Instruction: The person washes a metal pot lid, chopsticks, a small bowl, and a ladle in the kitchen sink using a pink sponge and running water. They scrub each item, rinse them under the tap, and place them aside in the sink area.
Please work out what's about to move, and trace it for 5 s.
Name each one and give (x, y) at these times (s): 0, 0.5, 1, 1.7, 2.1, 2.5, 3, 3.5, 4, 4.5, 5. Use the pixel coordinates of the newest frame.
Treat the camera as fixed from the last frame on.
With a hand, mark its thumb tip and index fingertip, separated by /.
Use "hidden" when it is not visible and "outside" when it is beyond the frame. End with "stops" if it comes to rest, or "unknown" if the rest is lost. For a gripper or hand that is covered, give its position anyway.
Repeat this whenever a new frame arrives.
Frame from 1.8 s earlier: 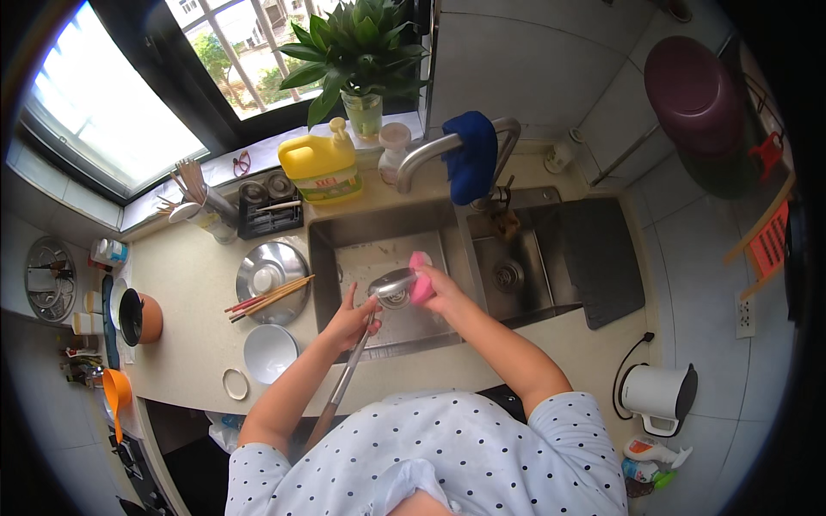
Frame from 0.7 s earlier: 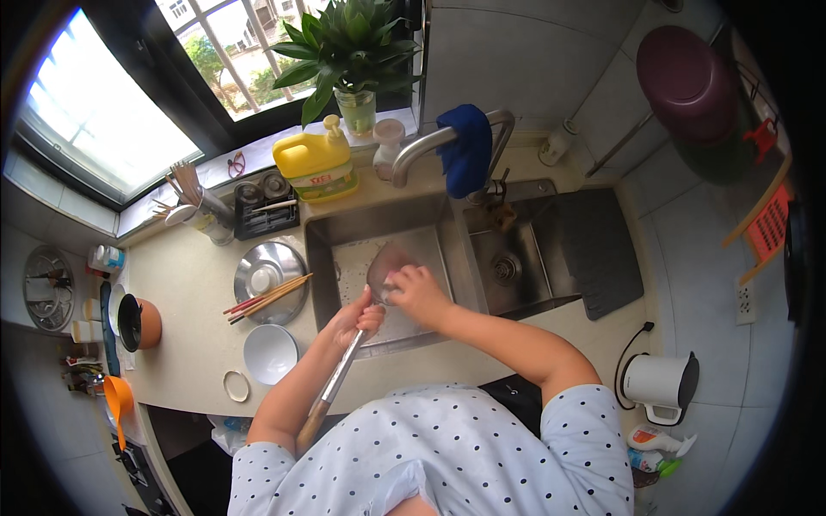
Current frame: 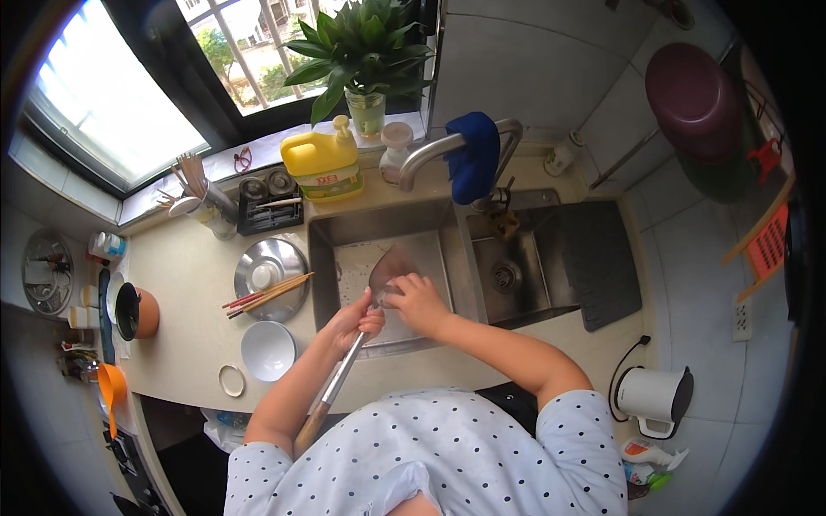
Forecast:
metal spatula with wooden handle: (356, 346) (366, 341) (347, 352) (356, 358) (359, 357) (359, 355) (369, 347) (373, 343) (390, 336) (394, 333) (387, 333)
pink sponge: (391, 293) (394, 272) (460, 300) (483, 324) stops
curved steel faucet spout: (436, 147) (436, 147) (436, 147) (436, 147) (436, 147) (436, 147) (436, 147) (457, 183) stops
left hand: (367, 289)/(366, 309) (384, 290)/(386, 300) (360, 311)/(367, 318) (372, 318)/(378, 321) (373, 316)/(380, 320) (372, 317)/(378, 320) (384, 309)/(387, 311) (391, 306)/(394, 308) (410, 299)/(415, 303) (411, 292)/(414, 297) (399, 294)/(393, 289)
right hand: (400, 306)/(391, 303) (404, 283)/(397, 273) (469, 284)/(461, 283) (483, 316)/(483, 309) (484, 319)/(484, 313) (484, 312)/(487, 305) (449, 241)/(442, 219) (440, 241)/(428, 221) (501, 176)/(505, 182) (513, 193)/(515, 199) (402, 240)/(403, 249)

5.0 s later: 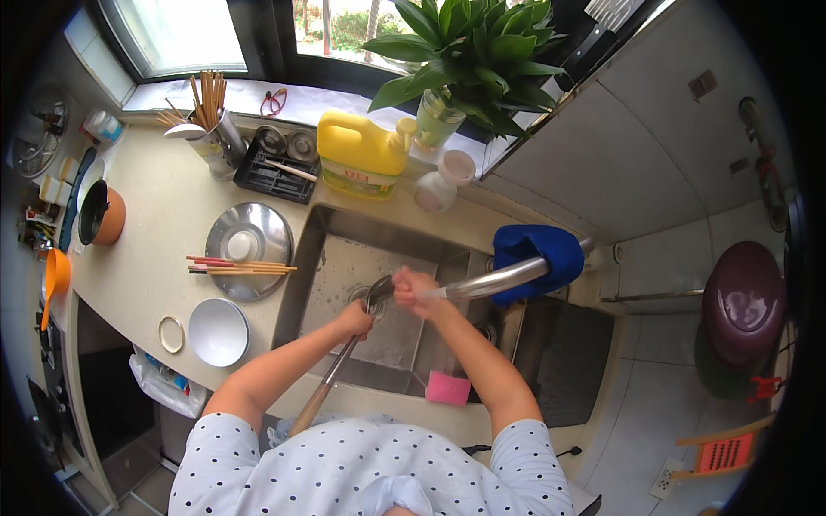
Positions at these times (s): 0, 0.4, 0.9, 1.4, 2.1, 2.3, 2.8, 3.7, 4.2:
metal spatula with wooden handle: (346, 351) (374, 322) (378, 322) (372, 320) (392, 320) (393, 326) (404, 285) (405, 311) (406, 282)
left hand: (374, 318)/(370, 309) (389, 318)/(388, 302) (386, 326)/(391, 309) (385, 320)/(388, 301) (405, 325)/(405, 320) (442, 332)/(442, 328) (430, 305)/(428, 299) (389, 301)/(388, 297) (412, 293)/(410, 288)
right hand: (402, 269)/(399, 279) (447, 281)/(443, 272) (440, 207)/(459, 190) (405, 280)/(405, 265) (432, 295)/(442, 292) (477, 313)/(472, 310) (473, 322)/(468, 311) (487, 373)/(480, 363) (480, 344)/(462, 333)

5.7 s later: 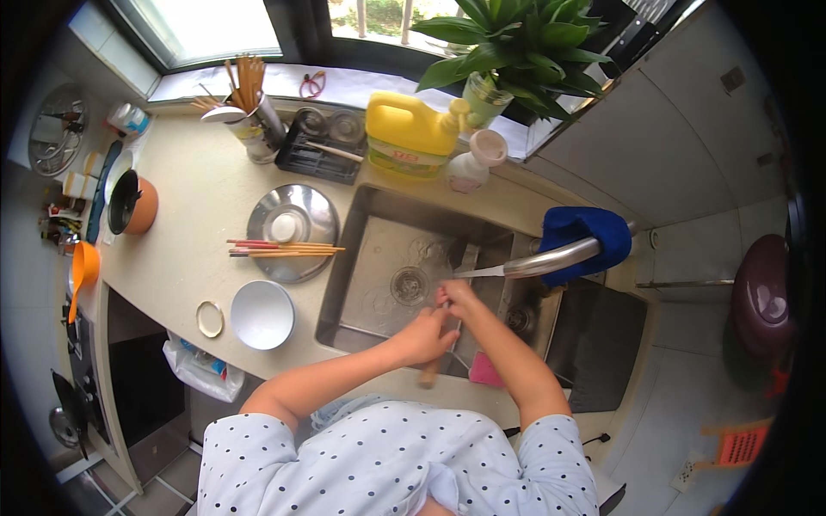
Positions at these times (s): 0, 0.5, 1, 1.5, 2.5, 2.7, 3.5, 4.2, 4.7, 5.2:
metal spatula with wooden handle: (445, 310) (497, 370) (598, 392) (605, 358) (604, 367) stops
bunch of wooden and red chopsticks: (285, 249) (283, 242) (418, 269) (459, 282) (436, 278) (445, 289) (459, 278) (458, 280) (515, 324) (616, 356)
metal pot lid with white knob: (292, 232) (292, 232) (292, 232) (292, 232) (292, 232) (292, 232) (292, 232) (292, 225) (384, 253) (425, 273)
left hand: (443, 337)/(446, 316) (321, 244)/(322, 232) (429, 243)/(434, 238) (472, 248)/(465, 258) (467, 267)/(469, 256) (464, 260)/(471, 256) (455, 262)/(461, 263) (304, 227)/(293, 207) (372, 252)/(377, 231) (422, 257)/(424, 255)
right hand: (439, 280)/(438, 285) (472, 344)/(474, 342) (588, 393)/(593, 385) (599, 363)/(604, 359) (473, 251)/(452, 248) (472, 259)/(457, 254) (466, 253)/(454, 257) (448, 282)/(451, 287) (534, 344)/(529, 331) (605, 366)/(608, 366)

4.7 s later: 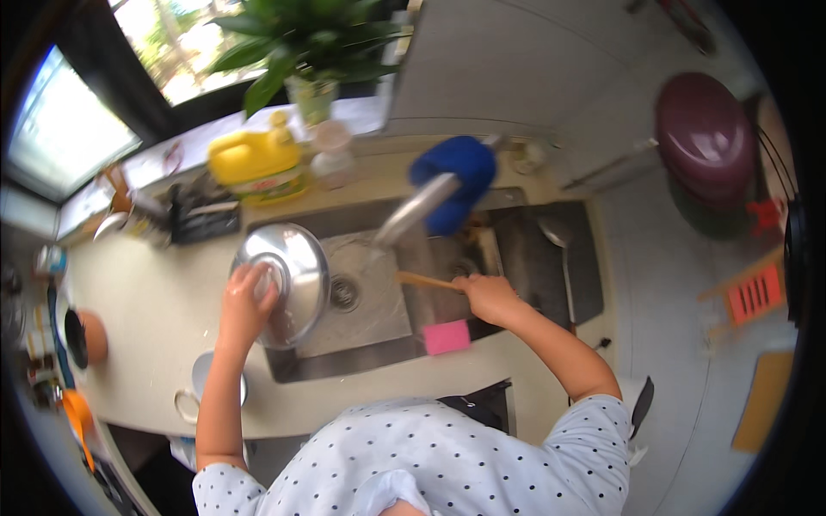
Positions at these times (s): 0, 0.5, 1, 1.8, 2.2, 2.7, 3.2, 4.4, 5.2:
bunch of wooden and red chopsticks: (445, 284) (575, 261) (577, 261) (569, 278) stops
metal pot lid with white knob: (280, 284) (340, 278) (348, 274) (360, 270) (360, 281) (367, 276) (354, 265) (355, 274) (373, 289)
left hand: (270, 288)/(266, 267) (332, 265)/(335, 262) (333, 266)/(341, 266) (342, 272)/(355, 269) (343, 279)/(358, 277) (329, 280)/(337, 278) (313, 281)/(317, 275) (380, 262)/(378, 241) (316, 343)/(317, 336)
right hand: (473, 294)/(463, 284) (568, 276)/(570, 274) (567, 276)/(577, 269) (463, 273)/(458, 261) (393, 274)/(392, 270) (393, 262)/(385, 248) (368, 261)/(357, 248) (390, 269)/(387, 263) (388, 265)/(387, 263)

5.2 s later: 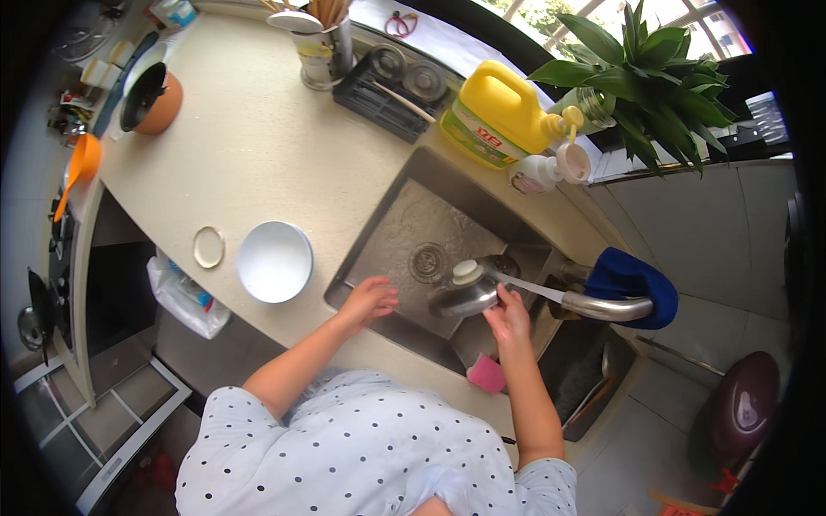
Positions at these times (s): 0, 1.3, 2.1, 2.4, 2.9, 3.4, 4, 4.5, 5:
metal pot lid with white knob: (470, 289) (615, 385) (612, 374) stops
small white and blue bowl: (274, 261) (459, 245) (467, 248) (471, 260) (464, 273) (472, 267) (524, 336) (581, 423) (580, 423)
small white and blue bowl: hidden hidden hidden hidden (467, 241) (465, 240) (447, 242) (450, 242) (468, 257)
left hand: (385, 289)/(387, 282) (434, 249)/(442, 239) (442, 238)/(447, 222) (437, 262)/(449, 239) (451, 271)/(459, 259) (433, 249)/(434, 240) (431, 251)/(439, 242) (434, 259)/(440, 249) (448, 271)/(455, 253)
right hand: (500, 283)/(500, 280) (599, 416)/(603, 407) (581, 365)/(582, 354) (469, 272)/(466, 261) (451, 268)/(455, 267) (479, 265)/(478, 258) (534, 349)/(529, 333) (572, 438)/(576, 430) (571, 428)/(569, 423)

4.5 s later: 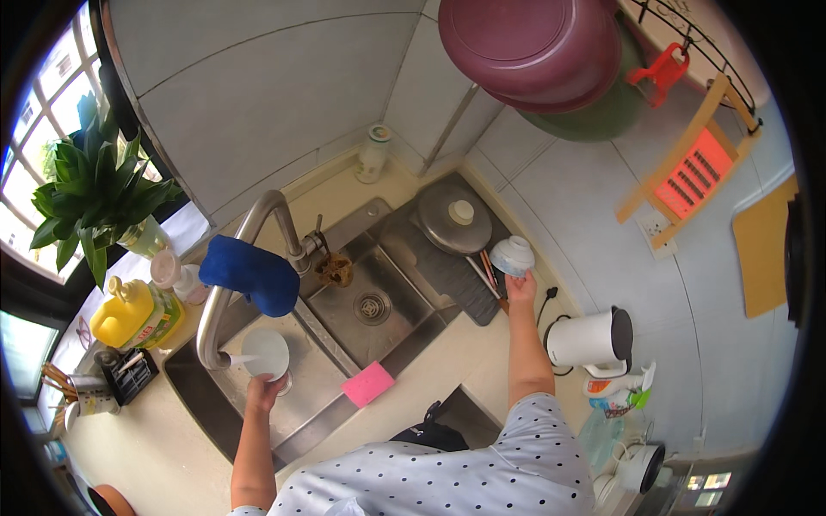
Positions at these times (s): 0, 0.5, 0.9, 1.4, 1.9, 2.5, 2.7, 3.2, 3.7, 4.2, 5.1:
small white and blue bowl: (263, 353) (267, 351) (262, 369) (241, 363) (272, 356) (255, 394) (262, 411) (273, 412) (500, 259) (498, 223) (464, 235)
small round jar lid: outside outside outside outside outside outside outside outside (240, 378) (266, 363) (276, 349)
left hand: (270, 376)/(269, 362) (275, 375)/(268, 357) (280, 379)/(275, 360) (258, 357)/(252, 351) (265, 360)/(273, 351) (258, 384)/(263, 378) (213, 496)/(207, 497) outside (220, 372)/(241, 371) (245, 357)/(269, 358) (255, 342)/(269, 340)
right hand: (528, 268)/(522, 261) (513, 269)/(509, 268) (285, 370)/(276, 371) (257, 345)/(255, 346) (301, 323)/(292, 327) (294, 384)/(266, 360) (302, 401)/(272, 385) (316, 412)/(285, 382) (492, 275)/(507, 246) (489, 237)/(494, 214) (369, 323)/(361, 312)

